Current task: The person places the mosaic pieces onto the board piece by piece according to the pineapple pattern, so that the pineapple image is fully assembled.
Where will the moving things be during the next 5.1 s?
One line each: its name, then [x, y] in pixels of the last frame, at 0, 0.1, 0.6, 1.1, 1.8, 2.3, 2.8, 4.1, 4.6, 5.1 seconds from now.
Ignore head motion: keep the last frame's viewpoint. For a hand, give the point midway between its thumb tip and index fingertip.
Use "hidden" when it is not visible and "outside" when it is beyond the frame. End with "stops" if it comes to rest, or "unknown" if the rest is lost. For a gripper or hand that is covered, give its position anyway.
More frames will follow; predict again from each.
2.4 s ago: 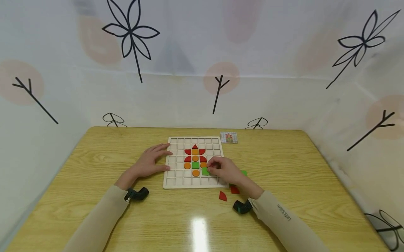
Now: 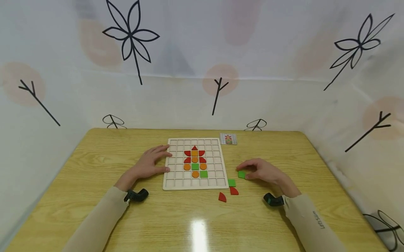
green square tile: [242, 174] [243, 174] [243, 173] [243, 169] [211, 170] [189, 171] [187, 173] stops
right hand: [249, 174] [249, 174] [249, 174] [248, 172] [220, 169] [200, 170] [197, 173] [228, 166] [242, 179] [240, 182]

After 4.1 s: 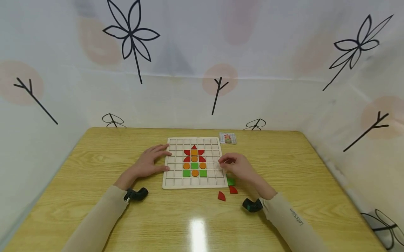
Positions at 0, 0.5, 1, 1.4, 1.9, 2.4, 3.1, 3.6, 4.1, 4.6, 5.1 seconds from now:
green square tile: [231, 182] [231, 182] [232, 181] [233, 179] [232, 176] [217, 173] [197, 180] stops
right hand: [227, 165] [242, 178] [239, 181] [241, 180] [243, 176] [228, 172] [207, 179] [205, 180] [204, 183] [214, 177] [237, 178]

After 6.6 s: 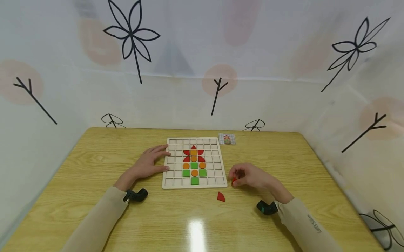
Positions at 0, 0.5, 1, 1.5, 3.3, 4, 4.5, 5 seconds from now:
red quarter-circle tile: [234, 181] [217, 177] [206, 179] [203, 180] stops
right hand: [240, 183] [227, 176] [217, 179] [214, 180] [226, 192] [228, 200] stops

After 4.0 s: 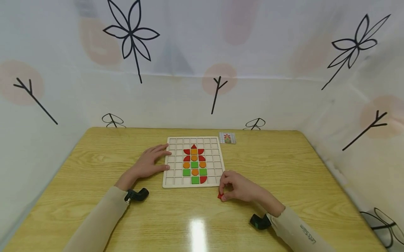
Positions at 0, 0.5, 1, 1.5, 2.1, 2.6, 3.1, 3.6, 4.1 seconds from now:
red quarter-circle tile: [220, 196] [220, 195] [220, 195] [220, 191] [219, 184] [203, 177] [193, 172] [188, 178] [187, 179]
right hand: [229, 199] [227, 198] [228, 197] [227, 196] [224, 186] [212, 178] [198, 171] [195, 176] [195, 178]

